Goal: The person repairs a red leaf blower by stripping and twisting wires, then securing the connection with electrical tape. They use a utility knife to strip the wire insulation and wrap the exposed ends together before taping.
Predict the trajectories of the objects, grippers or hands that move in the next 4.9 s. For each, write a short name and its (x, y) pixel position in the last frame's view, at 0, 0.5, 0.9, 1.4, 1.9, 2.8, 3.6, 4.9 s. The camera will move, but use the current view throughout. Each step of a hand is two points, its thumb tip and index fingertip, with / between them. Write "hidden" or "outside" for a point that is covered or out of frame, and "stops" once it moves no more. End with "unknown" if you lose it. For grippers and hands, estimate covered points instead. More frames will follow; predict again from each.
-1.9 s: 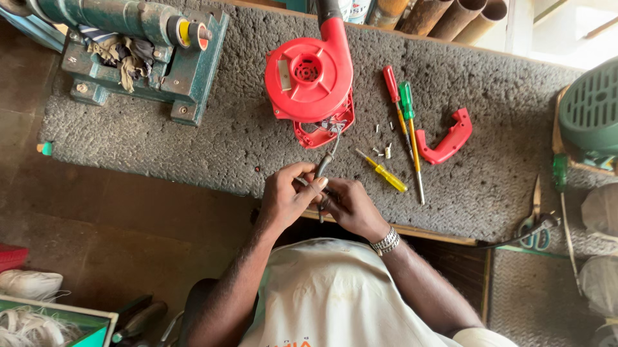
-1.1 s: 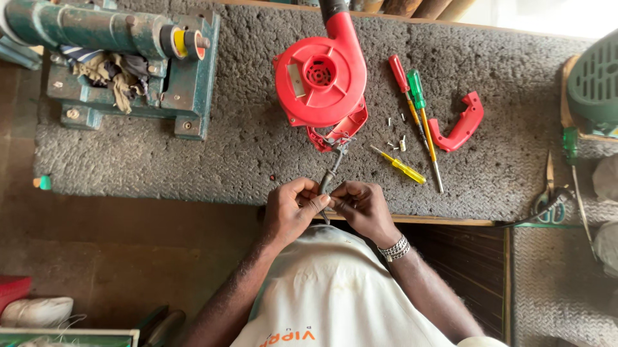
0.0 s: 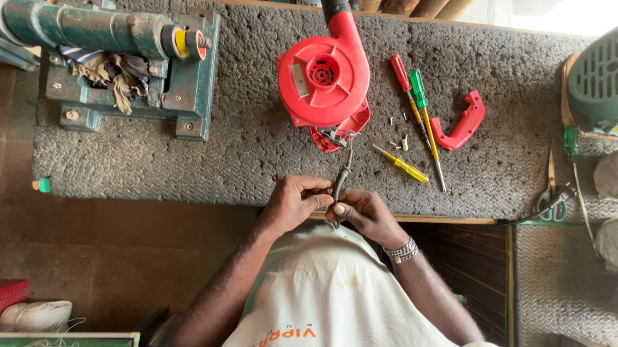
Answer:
black power cord: (336, 196) (331, 190) (330, 194) (332, 191) (329, 193) (328, 182) stops
strip of black electrical tape: hidden hidden hidden (340, 188) (339, 197) hidden (361, 198) (335, 202)
left hand: (333, 200)/(337, 188) (334, 201)/(325, 181) (332, 194)/(330, 182) (333, 184)/(333, 181) (333, 184)/(336, 180) (329, 187)/(329, 153) (326, 181)/(327, 176) (343, 189)/(334, 178)
right hand: (336, 209)/(328, 207) (331, 194)/(338, 194) (329, 204)/(333, 205) (341, 187)/(332, 194) (334, 201)/(326, 210) (333, 193)/(330, 190) (333, 197)/(334, 194) (325, 207)/(323, 185)

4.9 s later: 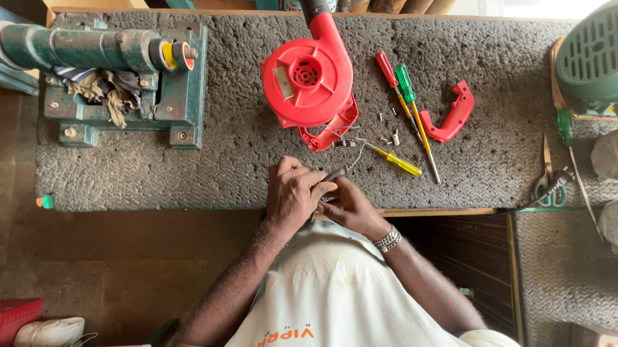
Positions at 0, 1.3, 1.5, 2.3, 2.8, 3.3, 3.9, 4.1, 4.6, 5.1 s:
black power cord: (322, 184) (323, 184) (325, 185) (331, 179) (332, 178) (326, 176) (326, 173) (332, 175) (347, 169) (338, 167)
strip of black electrical tape: (327, 200) (331, 211) (340, 204) (328, 186) (311, 177) (335, 204) (328, 168) (335, 174) (353, 191) (344, 177)
left hand: (333, 185)/(324, 175) (326, 200)/(324, 199) (341, 229)/(342, 221) (327, 185)/(323, 187) (333, 184)/(325, 177) (330, 183)/(330, 176) (331, 179)/(333, 169) (339, 180)/(340, 170) (356, 173)/(352, 166) (343, 167)/(328, 172)
right hand: (318, 205)/(316, 184) (328, 178)/(326, 176) (334, 170)/(332, 172) (335, 170)/(331, 169) (330, 171)/(325, 168) (334, 191)/(332, 179) (334, 167)/(333, 161) (329, 173)/(325, 161) (361, 188)/(346, 193) (340, 175)/(335, 169)

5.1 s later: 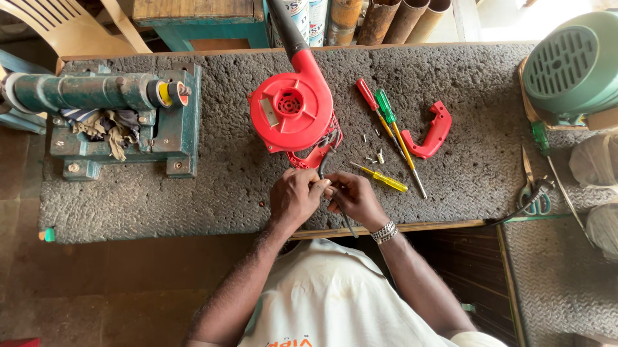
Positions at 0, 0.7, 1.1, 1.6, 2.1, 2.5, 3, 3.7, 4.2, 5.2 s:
red leaf blower: (292, 110) (286, 109) (270, 108) (232, 99) (229, 98) stops
black power cord: (323, 181) (325, 179) (315, 166) (299, 128) (296, 140) (303, 139) (307, 135) (303, 143) (303, 136) (301, 141)
strip of black electrical tape: (329, 191) (320, 177) (305, 190) (294, 153) (292, 152) (298, 156) (300, 151) (303, 168) (317, 165) (347, 157)
left hand: (328, 180)/(314, 186) (267, 109)/(258, 97) (248, 116)/(243, 98) (223, 113)/(206, 105) (207, 109)/(203, 98) (274, 146)/(270, 133) (301, 131)/(306, 133) (301, 132)/(303, 136) (301, 129)/(307, 133) (302, 129)/(300, 136)
right hand: (326, 189)/(322, 184) (327, 187)/(325, 183) (313, 171)/(313, 170) (299, 126)/(296, 126) (297, 141)/(291, 141) (305, 141)/(306, 132) (303, 154)/(305, 120) (320, 140)/(319, 133) (295, 148)/(294, 143) (315, 135)/(310, 135)

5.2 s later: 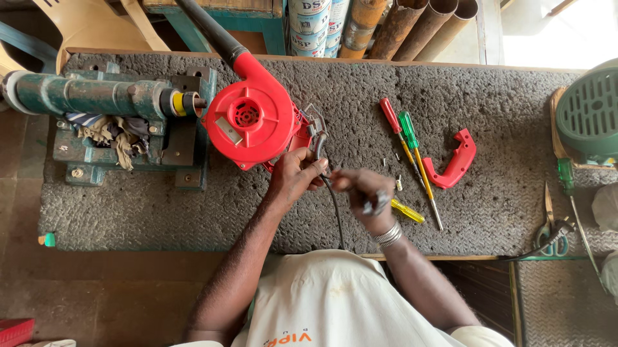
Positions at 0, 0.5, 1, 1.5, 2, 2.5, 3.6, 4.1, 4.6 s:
strip of black electrical tape: (372, 201) (361, 150) (381, 157) (345, 167) hidden hidden (351, 138) stops
left hand: (324, 160)/(321, 165) (324, 161)/(324, 164) (325, 170)/(320, 163) (325, 170)/(325, 164) (321, 162)/(318, 174) (316, 160)/(317, 173) (310, 173)/(327, 156) (308, 172)/(319, 173) (322, 169)/(317, 181)
right hand: (339, 174)/(335, 174) (366, 136)/(357, 137) (386, 136)/(406, 114) (355, 165)/(348, 146) (329, 174)/(333, 167) (324, 160)/(324, 165) (357, 150)/(351, 145) (321, 195)/(328, 180) (324, 179)/(326, 169)

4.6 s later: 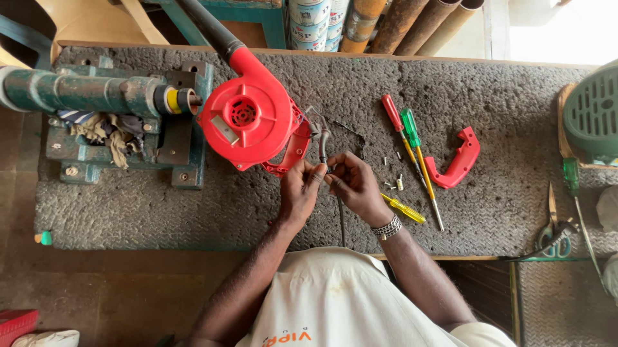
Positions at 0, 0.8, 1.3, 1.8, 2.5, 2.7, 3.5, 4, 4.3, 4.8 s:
left hand: (325, 166)/(319, 179) (325, 170)/(317, 173) (321, 170)/(319, 164) (322, 163)/(324, 172) (327, 167)/(328, 170) (328, 177)/(330, 160) (325, 167)/(316, 145) (329, 168)/(325, 166) (323, 167)/(326, 169) (325, 167)/(317, 165)
right hand: (327, 176)/(329, 167) (329, 179)/(329, 171) (332, 175)/(330, 172) (328, 178)/(330, 173) (331, 164)/(322, 173) (338, 182)/(333, 183) (326, 178)/(325, 173) (330, 173)/(328, 178) (321, 169)/(315, 177) (334, 160)/(323, 167)

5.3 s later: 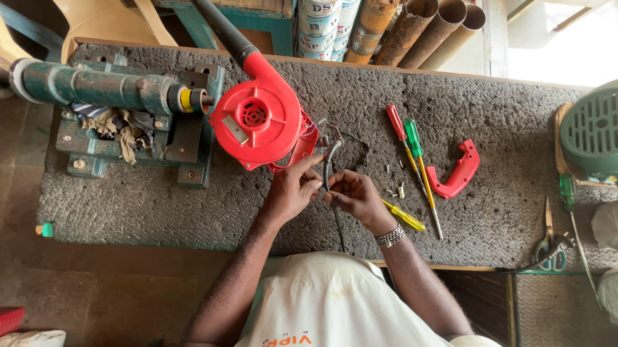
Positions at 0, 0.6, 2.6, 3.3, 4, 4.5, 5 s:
black power cord: (326, 181) (325, 178) (339, 316) stops
left hand: (321, 183)/(322, 159) (332, 180)/(327, 176) (373, 335)/(365, 336) outside outside outside outside
right hand: (328, 195)/(327, 184) (330, 187)/(337, 181) outside outside outside outside outside

